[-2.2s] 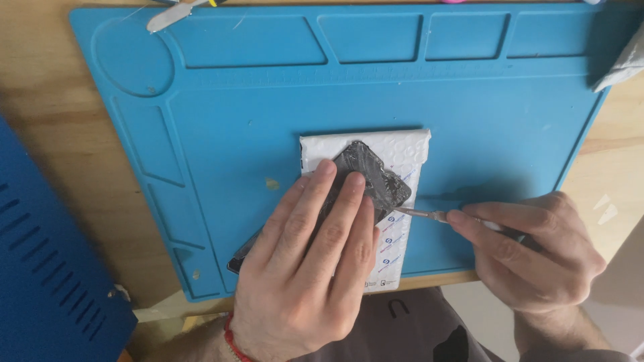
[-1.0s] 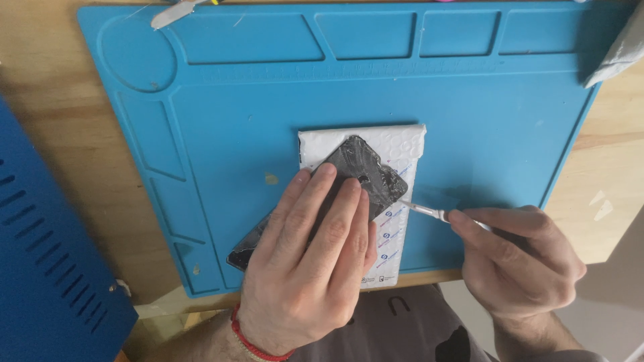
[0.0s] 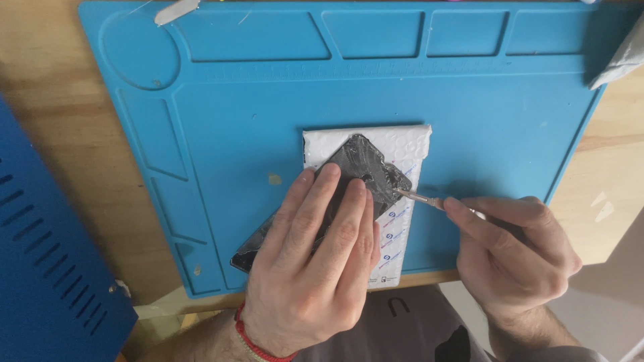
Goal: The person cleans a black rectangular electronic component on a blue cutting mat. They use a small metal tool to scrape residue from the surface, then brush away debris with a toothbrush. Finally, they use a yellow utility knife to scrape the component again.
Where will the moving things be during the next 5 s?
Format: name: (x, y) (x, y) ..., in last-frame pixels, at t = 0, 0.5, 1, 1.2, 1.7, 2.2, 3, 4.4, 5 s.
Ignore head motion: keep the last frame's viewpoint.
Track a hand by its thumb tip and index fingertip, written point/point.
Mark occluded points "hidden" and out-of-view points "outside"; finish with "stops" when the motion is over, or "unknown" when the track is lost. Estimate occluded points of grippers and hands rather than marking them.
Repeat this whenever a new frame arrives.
metal scalpel: (465, 210) (469, 205) (466, 211) (465, 210) (467, 216) (452, 225) (444, 216) (440, 213) (440, 210)
left hand: (375, 210)/(365, 197) (379, 220)/(366, 197) (380, 220)/(368, 196) (379, 219)/(367, 197) (375, 222)/(367, 200) (376, 222)/(368, 198) (380, 225)/(370, 197) stops
right hand: (486, 189)/(453, 207) (481, 191)/(463, 205) (495, 194)/(456, 209) (497, 197)/(453, 205) (488, 201)/(451, 213) (443, 212)/(443, 216) (446, 211)/(443, 210) (444, 207)/(438, 206) (444, 205)/(437, 205)

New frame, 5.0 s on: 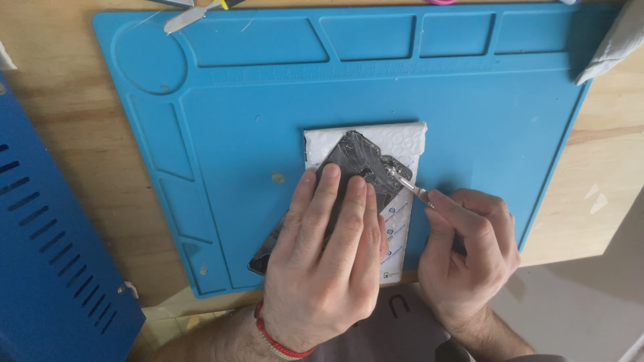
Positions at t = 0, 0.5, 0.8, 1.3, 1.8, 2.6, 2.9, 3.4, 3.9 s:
cracked black phone screen: (333, 204) (333, 204) (333, 204) (334, 203) (333, 203) (336, 205) (338, 212) (336, 217) (334, 219)
metal scalpel: (437, 205) (437, 203) (435, 202) (436, 201) (435, 199) (475, 191) (447, 154) (499, 153) (445, 108)
left hand: (380, 217)/(369, 191) (379, 215)/(368, 190) (379, 216)/(368, 190) (379, 215)/(369, 191) (379, 214)/(369, 192) (385, 216)/(370, 191) (389, 221)/(376, 200) (386, 221)/(363, 212) (383, 226)/(359, 208)
right hand: (441, 200)/(434, 200) (439, 196)/(433, 199) (442, 197)/(433, 196) (441, 196)/(432, 196) (442, 194)/(432, 195) (479, 188)/(478, 182) (457, 156)/(452, 143) (503, 157)/(494, 146) (499, 142)/(448, 105)

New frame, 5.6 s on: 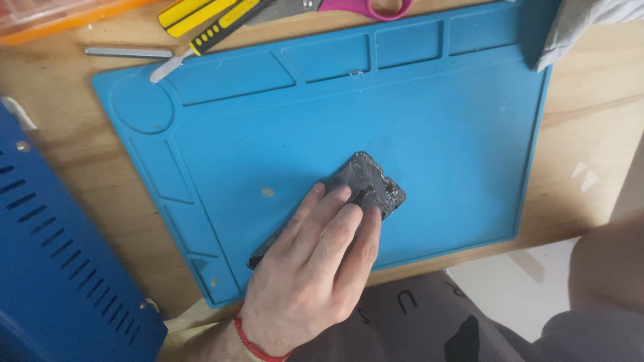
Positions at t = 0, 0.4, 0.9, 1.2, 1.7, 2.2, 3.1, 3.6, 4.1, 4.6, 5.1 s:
cracked black phone screen: (332, 219) (330, 215) (340, 212) (347, 206) (352, 211) (360, 221) stops
metal scalpel: hidden (542, 187) (486, 224) (482, 208) (438, 218) (412, 228) (412, 220) (409, 221) (410, 218) (409, 216) (402, 217)
left hand: (372, 224)/(369, 215) (364, 218)/(372, 200) (387, 243)/(355, 173) (401, 244)/(352, 172) (399, 224)/(358, 177) (396, 223)/(369, 197) (398, 221)/(370, 191) (397, 222)/(365, 177) (396, 221)/(365, 177) (397, 220)/(364, 178) (398, 234)/(361, 199)

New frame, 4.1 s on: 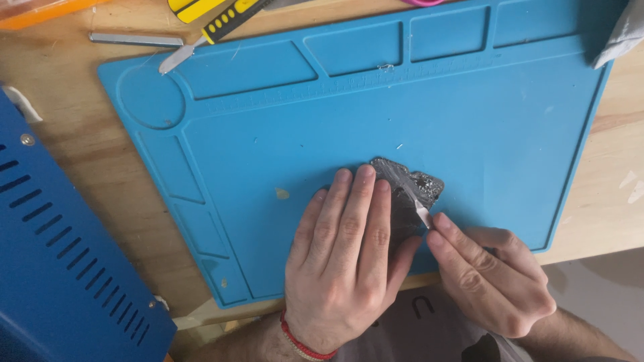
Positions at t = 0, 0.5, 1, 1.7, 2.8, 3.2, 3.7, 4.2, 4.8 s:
cracked black phone screen: (376, 231) (375, 232) (380, 235) (365, 239) (301, 287) (348, 245) (363, 229) (363, 212) (360, 211)
metal scalpel: (432, 228) (430, 226) (423, 229) (426, 214) (475, 179) (502, 169) (433, 193) (431, 195) (453, 150)
left hand: (417, 233)/(384, 184) (418, 231)/(384, 185) (419, 248)/(380, 208) (405, 264)/(372, 213) outside/(339, 274) (383, 316)/(373, 244) (372, 275)/(377, 218) (367, 262)/(377, 204) (364, 261)/(370, 200)
right hand: (454, 237)/(435, 236) (464, 234)/(437, 236) (432, 239)/(426, 237) (430, 217)/(435, 216) (481, 187)/(481, 181) (499, 190)/(499, 163) (436, 199)/(439, 189) (436, 191)/(438, 197) (473, 146)/(455, 153)

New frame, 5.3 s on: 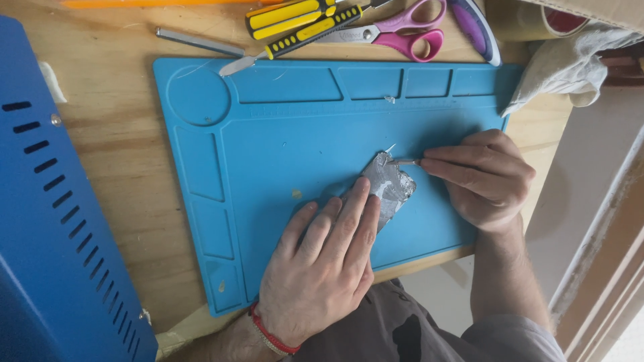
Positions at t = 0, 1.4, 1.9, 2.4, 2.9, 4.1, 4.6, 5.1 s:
cracked black phone screen: (362, 207) (365, 208) (371, 208) (373, 208) (376, 207) (381, 211) (392, 218) (391, 219)
metal scalpel: (426, 163) (424, 175) (433, 188) (436, 182) (435, 200) stops
left hand: (363, 251)/(374, 198) (363, 248)/(376, 199) (368, 246)/(381, 198) (367, 242)/(382, 199) (376, 236)/(384, 197) (384, 230)/(384, 196) (426, 245)/(395, 199) (419, 244)/(396, 202)
right hand: (438, 157)/(423, 166) (440, 163)/(426, 172) (436, 181)/(435, 185) (438, 176)/(435, 179) (437, 192)/(437, 194) stops

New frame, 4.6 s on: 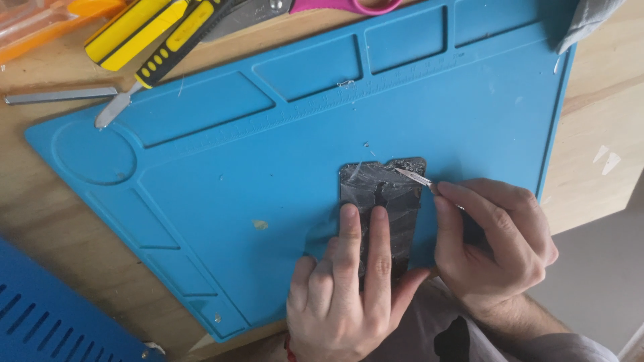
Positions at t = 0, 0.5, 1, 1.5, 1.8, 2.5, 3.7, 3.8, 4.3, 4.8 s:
cracked black phone screen: (374, 236) (378, 233) (377, 233) (377, 233) (376, 232) (357, 229) (355, 229) (355, 230) (350, 233) (347, 235)
metal scalpel: (447, 194) (450, 193) (452, 196) (450, 195) (451, 192) (456, 191) (453, 182) (458, 177) (427, 117) (481, 41)
left hand: (421, 270)/(377, 211) (418, 264)/(385, 209) (416, 260)/(385, 209) (415, 260)/(385, 209) (417, 261)/(385, 208) (373, 264)/(371, 210) (365, 265)/(367, 210) (364, 266)/(367, 211) (354, 272)/(364, 215) (353, 279)/(358, 221)
right hand: (445, 184)/(446, 189) (451, 187)/(450, 191) (454, 186)/(452, 188) (453, 184)/(450, 186) (454, 182)/(449, 185) (457, 177)/(452, 183) (464, 173)/(450, 178) (467, 163)/(456, 170) (426, 113)/(421, 102) outside

